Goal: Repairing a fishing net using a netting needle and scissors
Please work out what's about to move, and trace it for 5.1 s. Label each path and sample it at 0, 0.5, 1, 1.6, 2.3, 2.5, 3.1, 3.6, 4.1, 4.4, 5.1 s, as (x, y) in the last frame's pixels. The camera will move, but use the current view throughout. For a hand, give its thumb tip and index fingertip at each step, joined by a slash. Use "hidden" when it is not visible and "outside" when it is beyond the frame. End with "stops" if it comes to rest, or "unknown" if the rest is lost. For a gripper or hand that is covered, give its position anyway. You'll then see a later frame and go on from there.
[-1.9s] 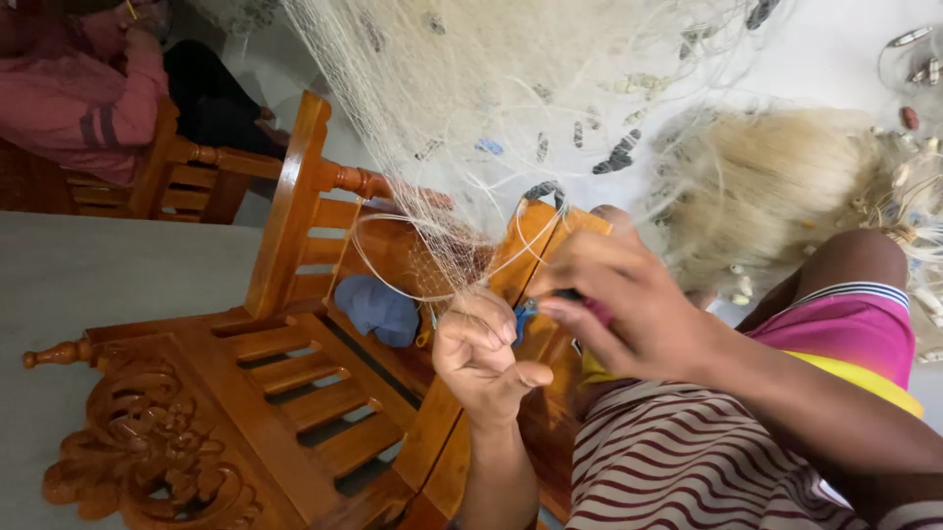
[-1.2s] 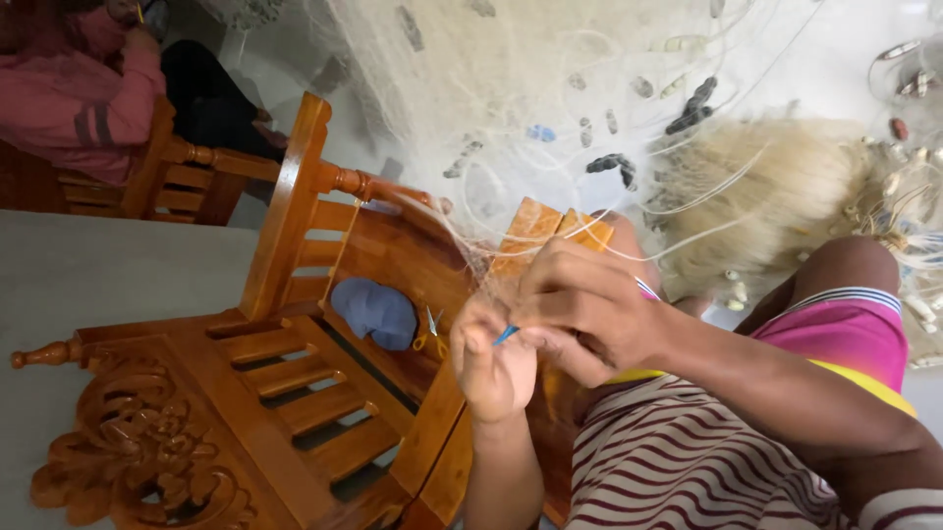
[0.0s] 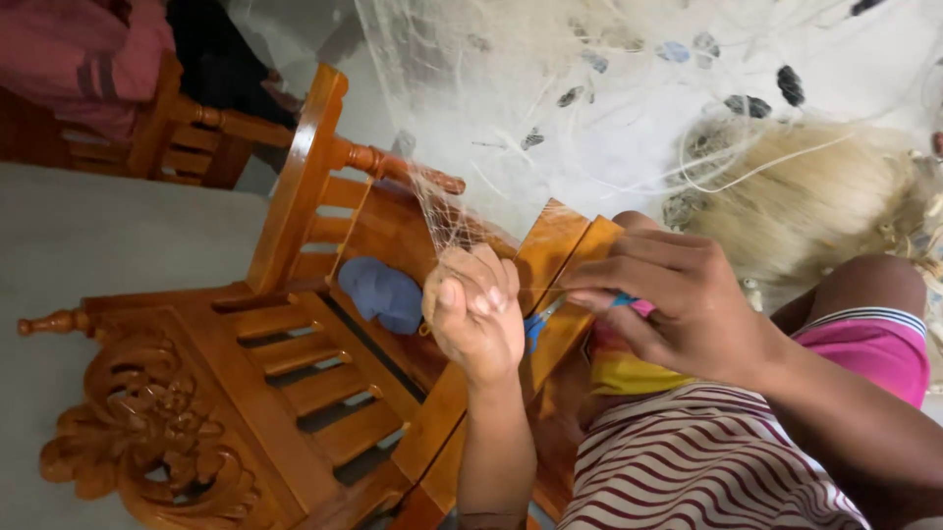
blue netting needle: (622, 299) (661, 370) (573, 318) (633, 348) (654, 312) (656, 313) (668, 317) (658, 314) (622, 257) (641, 268) (668, 262)
translucent white fishing net with weighted line: (516, 81) (528, 128) (510, 143) (517, 133) (547, 107) (560, 110) (554, 118) (545, 121) (558, 93) (537, 84) (547, 104)
left hand: (443, 286)/(473, 310) (457, 322)/(483, 344) (462, 382)/(457, 364) (499, 328)/(463, 334) (511, 299)/(475, 297) (527, 308)/(474, 306) (560, 325)/(490, 313) (534, 326)/(477, 311) (519, 316)/(472, 312) (499, 305)/(455, 304) (515, 292)/(486, 307)
right hand: (579, 301)/(571, 286) (619, 370)/(582, 366) (537, 341)/(518, 327) (584, 383)/(585, 371) (601, 342)/(599, 336) (599, 346)/(600, 344) (602, 349)/(608, 345) (596, 350)/(601, 346) (546, 299)/(547, 284) (578, 297)/(581, 289) (612, 286)/(610, 279)

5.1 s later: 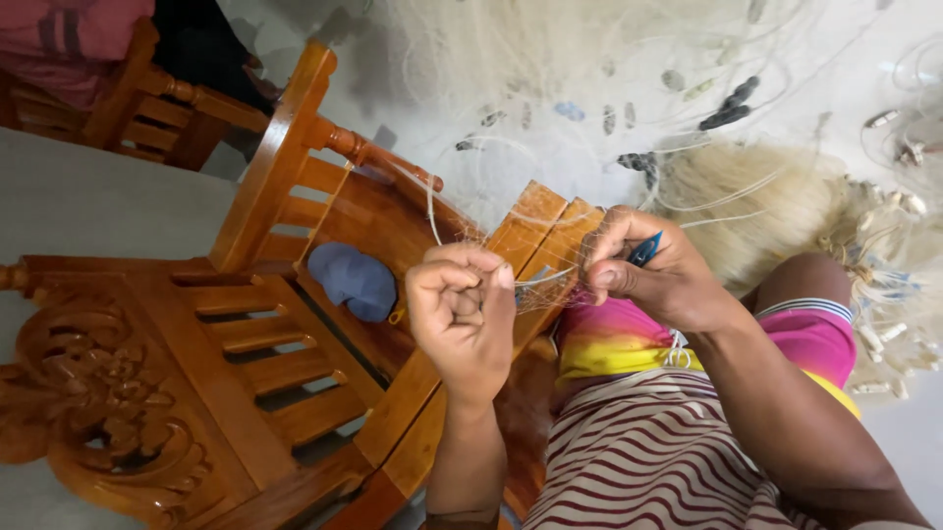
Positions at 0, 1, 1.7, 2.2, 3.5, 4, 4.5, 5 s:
translucent white fishing net with weighted line: (538, 88) (519, 96) (566, 70) (583, 65) (577, 64) stops
left hand: (497, 271)/(469, 284) (524, 283)/(474, 260) (520, 277)/(484, 240) (530, 265)/(484, 237) (546, 258)/(502, 238) stops
right hand: (591, 273)/(590, 266) (590, 281)/(585, 268) (595, 271)/(590, 263) (608, 273)/(600, 273) (624, 279)/(622, 278) (623, 279)/(621, 278) (621, 275)/(616, 273) (624, 272)/(620, 271)

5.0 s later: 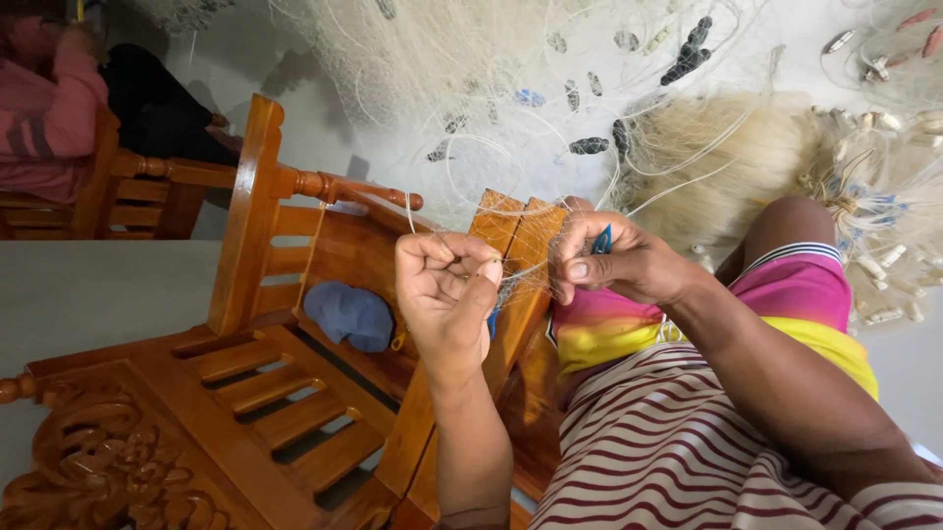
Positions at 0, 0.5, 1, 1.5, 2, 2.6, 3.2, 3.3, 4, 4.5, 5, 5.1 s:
blue netting needle: (601, 241) (606, 237) (625, 214) (629, 227) (628, 235) (628, 234) (534, 301) (515, 286) (482, 362) (557, 222) (516, 202) (512, 207)
translucent white fishing net with weighted line: (474, 81) (467, 86) (472, 79) (482, 69) (488, 70) (490, 72) (452, 95) (445, 96) (434, 93) (417, 104) (434, 112) (436, 113)
left hand: (492, 269)/(445, 257) (498, 268)/(449, 244) (505, 267)/(461, 242) (493, 261)/(456, 250) (494, 251)/(454, 240) (500, 262)/(459, 248) (490, 299)/(437, 290) (487, 303)/(436, 293) (509, 319)/(447, 298) (434, 308)/(444, 299) (430, 309)/(431, 304) (427, 310)/(428, 305)
right hand: (572, 270)/(568, 268) (571, 262)/(568, 261) (582, 231)/(583, 227) (579, 243)/(581, 238) (583, 251)/(582, 250) (583, 254)/(582, 253) (543, 303)/(534, 280) (530, 291)/(534, 284) (503, 334)/(521, 342) (479, 333)/(478, 330) (465, 318)/(473, 324) (466, 326)/(470, 330)

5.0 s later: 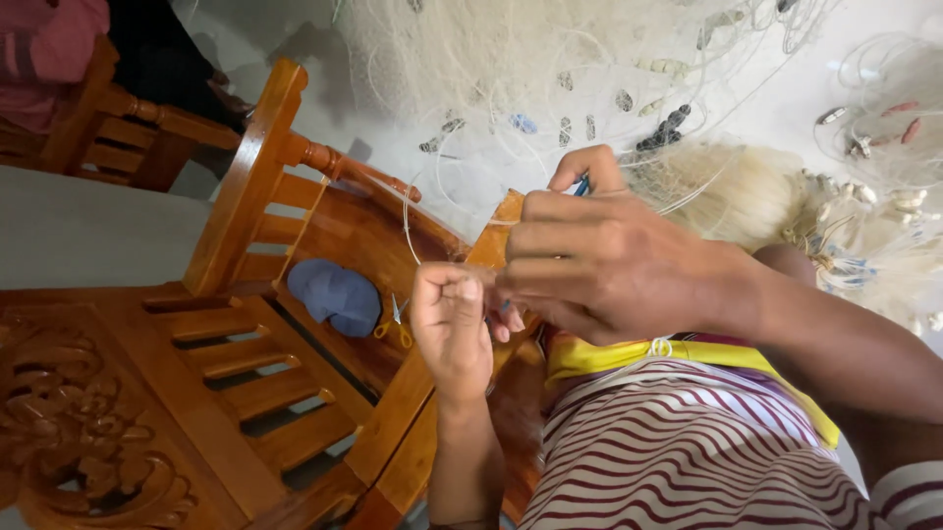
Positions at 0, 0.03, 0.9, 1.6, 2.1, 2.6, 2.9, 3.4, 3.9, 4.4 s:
blue netting needle: (582, 187) (577, 191) (486, 280) (499, 285) (517, 283) (480, 262) (527, 277) (598, 409) (601, 414) (551, 399)
translucent white fishing net with weighted line: (508, 91) (510, 93) (516, 76) (512, 70) (492, 84) (481, 85) (474, 95) (480, 91) (506, 86) (490, 110)
left hand: (471, 284)/(468, 282) (468, 285)/(466, 283) (440, 281)/(442, 276) (490, 324)/(432, 279) (487, 318)/(416, 285) (467, 303)/(406, 295) (476, 308)/(418, 296) (493, 290)/(431, 294) (508, 295)/(456, 299) (488, 330)/(444, 300)
right hand: (511, 295)/(520, 301) (511, 303)/(516, 307) (484, 276)/(502, 280) (514, 307)/(490, 274) (508, 306)/(506, 311) (471, 302)/(451, 311) (509, 320)/(486, 325) (597, 393)/(517, 370) (562, 403)/(516, 381) (532, 427)/(506, 345)

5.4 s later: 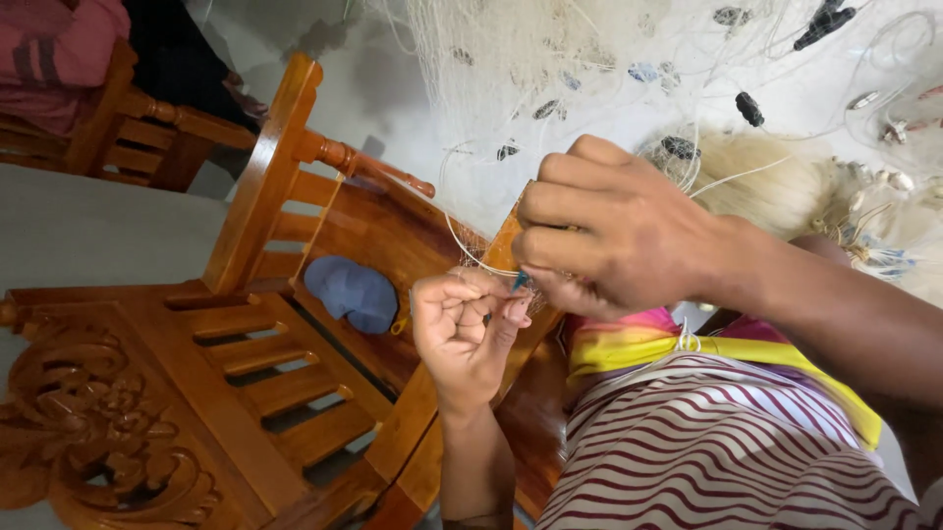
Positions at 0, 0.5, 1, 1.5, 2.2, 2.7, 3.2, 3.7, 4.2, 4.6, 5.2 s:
blue netting needle: (523, 278) (515, 283) (557, 281) (548, 290) (587, 356) (523, 240) (515, 252) (526, 262) (506, 299) (518, 298) (536, 295)
translucent white fishing net with weighted line: (553, 81) (561, 77) (524, 89) (514, 100) (526, 97) (522, 84) (522, 83) (516, 79) (523, 75) (527, 81) (556, 78)
left hand: (518, 312)/(469, 291) (503, 301)/(463, 298) (505, 317)/(455, 308) (508, 318)/(455, 314) (510, 299)/(473, 320) (525, 300)/(461, 304) (511, 309)/(447, 305) (523, 297)/(471, 298) (513, 301)/(467, 308) (506, 369)/(470, 314) (526, 365)/(497, 314)
right hand: (535, 252)/(550, 255) (511, 318)/(505, 322) (538, 316)/(535, 290) (526, 331)/(525, 324) (547, 360)/(529, 357) (582, 235)/(527, 210) (547, 231)/(538, 230) (553, 231)/(555, 244) (472, 356)/(475, 340) (549, 459)/(542, 452) (563, 297)/(549, 291)

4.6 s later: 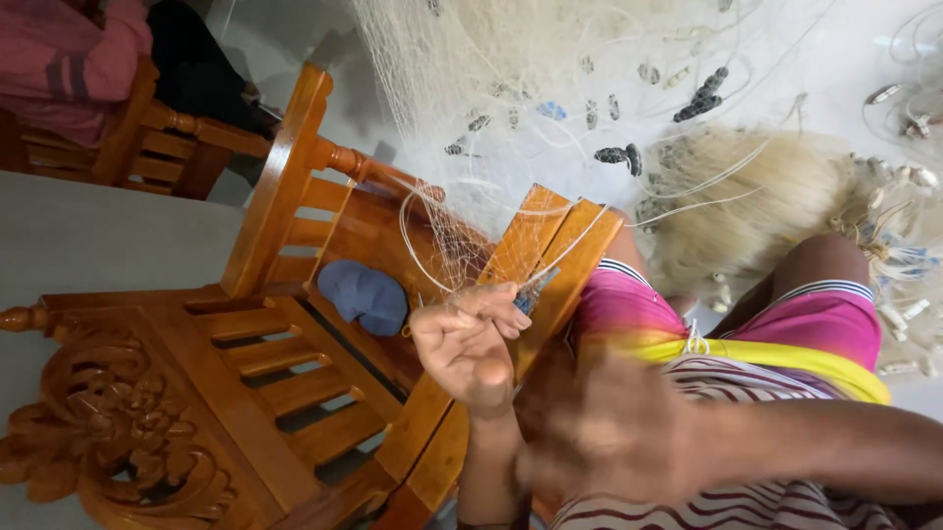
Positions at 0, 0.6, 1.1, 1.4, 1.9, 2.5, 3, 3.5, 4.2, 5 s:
blue netting needle: (507, 307) (524, 305) (591, 450) (580, 347) (626, 401) (592, 416) (554, 257) (539, 274) (591, 322) (595, 265)
translucent white fishing net with weighted line: (508, 96) (537, 92) (559, 97) (541, 101) (521, 112) (518, 113) (519, 109) (521, 99) (518, 93) (521, 106)
left hand: (496, 379)/(462, 324) (517, 374)/(489, 324) (530, 322)/(485, 327) (517, 316)/(474, 325) (515, 310)/(471, 317) (525, 319)/(466, 323) (498, 308)/(468, 321) (500, 317)/(470, 314) (496, 299)/(458, 305) (503, 316)/(448, 310)
right hand: (539, 467)/(532, 460) (552, 306)/(536, 301) (569, 496)/(563, 503) (595, 330)/(574, 284) (598, 391)/(564, 339) (580, 440)/(551, 374) (539, 262)/(547, 267) (511, 312)/(484, 303) (576, 337)/(579, 280) (538, 299)/(545, 301)

